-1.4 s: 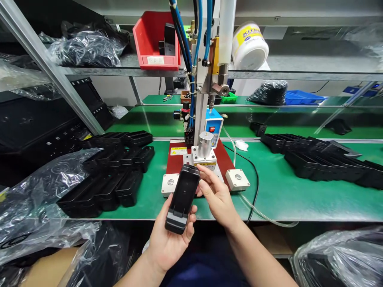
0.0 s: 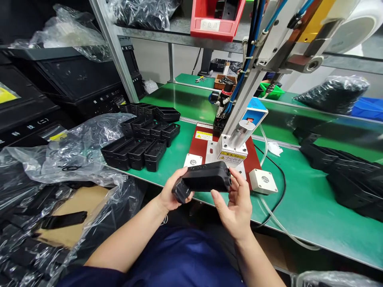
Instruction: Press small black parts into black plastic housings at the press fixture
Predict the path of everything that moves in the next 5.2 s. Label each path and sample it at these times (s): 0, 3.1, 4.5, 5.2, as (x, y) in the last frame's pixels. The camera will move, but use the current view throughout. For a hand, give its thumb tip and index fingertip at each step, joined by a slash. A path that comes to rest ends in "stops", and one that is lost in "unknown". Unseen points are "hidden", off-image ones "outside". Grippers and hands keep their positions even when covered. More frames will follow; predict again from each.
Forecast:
black plastic housing with attached bracket: (202, 180) (170, 103) (174, 104) (174, 104)
ribbed black plastic bracket: (64, 220) hidden (65, 217) (76, 201)
left hand: (188, 167)/(196, 183) (170, 103)/(167, 99) (78, 226)/(61, 225) (58, 200)/(63, 199)

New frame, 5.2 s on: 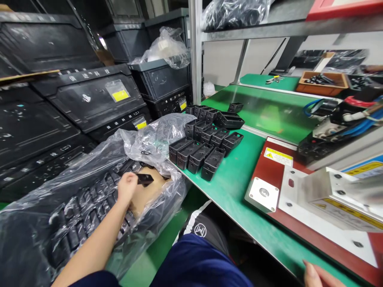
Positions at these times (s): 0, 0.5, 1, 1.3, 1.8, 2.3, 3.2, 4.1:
ribbed black plastic bracket: (142, 179) (247, 235) outside outside (276, 282) outside hidden outside
left hand: (136, 177)/(137, 176) (216, 187)/(208, 178) (322, 275)/(357, 262) outside outside outside outside/(378, 212) outside

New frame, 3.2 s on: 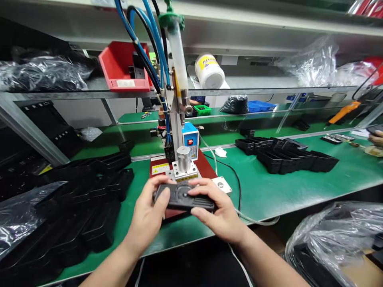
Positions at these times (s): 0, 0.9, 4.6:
ribbed black plastic bracket: (184, 197) (184, 145) (185, 148)
left hand: (167, 187)/(168, 178) (172, 136)/(179, 140) (166, 171)/(167, 153)
right hand: (192, 207)/(189, 192) (185, 149)/(184, 145) (247, 191)/(246, 192)

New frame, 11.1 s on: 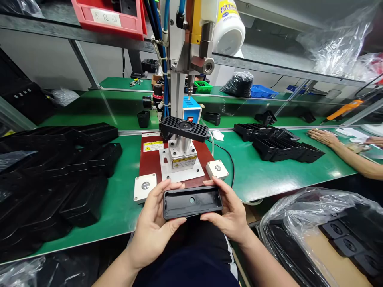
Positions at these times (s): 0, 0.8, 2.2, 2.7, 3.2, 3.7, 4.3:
black plastic housing tray: (192, 202) (183, 199) (188, 121) (188, 122) (190, 121) (187, 124) (188, 115)
left hand: (183, 215)/(171, 182) (168, 191)/(164, 174) (171, 110)/(180, 112) (169, 112)/(180, 112) (169, 112)/(174, 110) (172, 126)/(173, 116) (173, 123)/(172, 110)
right hand: (204, 218)/(214, 179) (188, 220)/(196, 197) (205, 121)/(195, 127) (206, 118)/(195, 126) (208, 121)/(204, 112) (206, 130)/(206, 114) (204, 132)/(210, 104)

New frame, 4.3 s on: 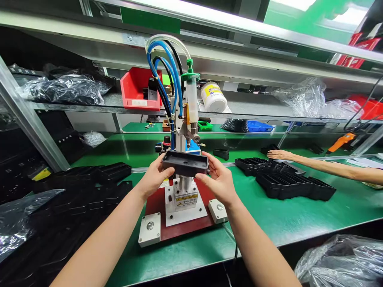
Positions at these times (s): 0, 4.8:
left hand: (175, 169)/(175, 157) outside

